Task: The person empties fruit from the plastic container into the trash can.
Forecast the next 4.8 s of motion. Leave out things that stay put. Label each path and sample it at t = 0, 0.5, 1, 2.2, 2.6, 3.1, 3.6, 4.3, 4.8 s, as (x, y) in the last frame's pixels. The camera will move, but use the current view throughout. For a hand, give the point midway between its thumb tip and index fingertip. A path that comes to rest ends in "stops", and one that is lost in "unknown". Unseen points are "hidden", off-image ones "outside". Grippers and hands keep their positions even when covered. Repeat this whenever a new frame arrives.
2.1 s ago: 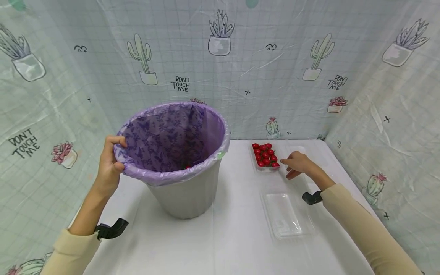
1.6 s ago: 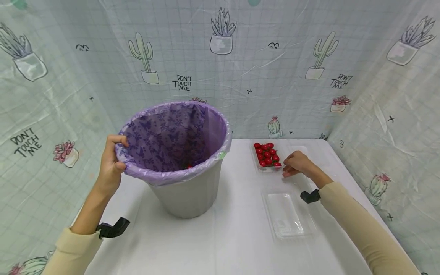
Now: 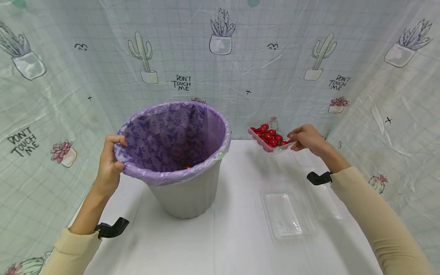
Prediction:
clear plastic fruit container: (269, 140) (265, 125) (257, 108) (211, 86) (205, 87) (202, 86) (201, 88) (196, 88) (194, 85)
bunch of red cherry tomatoes: (269, 137) (264, 121) (257, 105) (215, 90) (209, 90) (205, 90) (204, 92) (202, 93) (200, 90)
right hand: (287, 135) (286, 117) (281, 96) (241, 73) (234, 72) (230, 73) (228, 74) stops

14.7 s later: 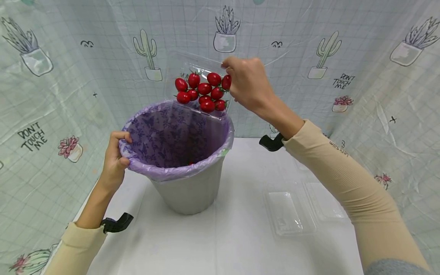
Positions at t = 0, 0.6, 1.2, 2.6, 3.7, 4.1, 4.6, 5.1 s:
bunch of red cherry tomatoes: (204, 91) (203, 91) (204, 96) (208, 97) (208, 100) (207, 99) (206, 98) (202, 98)

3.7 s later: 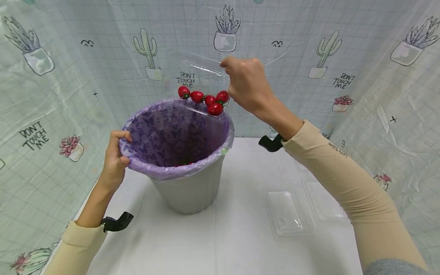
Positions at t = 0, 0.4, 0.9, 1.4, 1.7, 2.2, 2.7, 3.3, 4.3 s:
clear plastic fruit container: (197, 84) (197, 84) (195, 83) (196, 84) (195, 83) (195, 82) (193, 81) (205, 70) (273, 90)
bunch of red cherry tomatoes: (208, 99) (207, 99) (206, 97) (202, 98) (207, 99) (212, 102) (213, 116) (188, 166) (188, 166)
right hand: (225, 69) (224, 69) (223, 67) (222, 69) (221, 69) (222, 68) (221, 68) (236, 59) (300, 83)

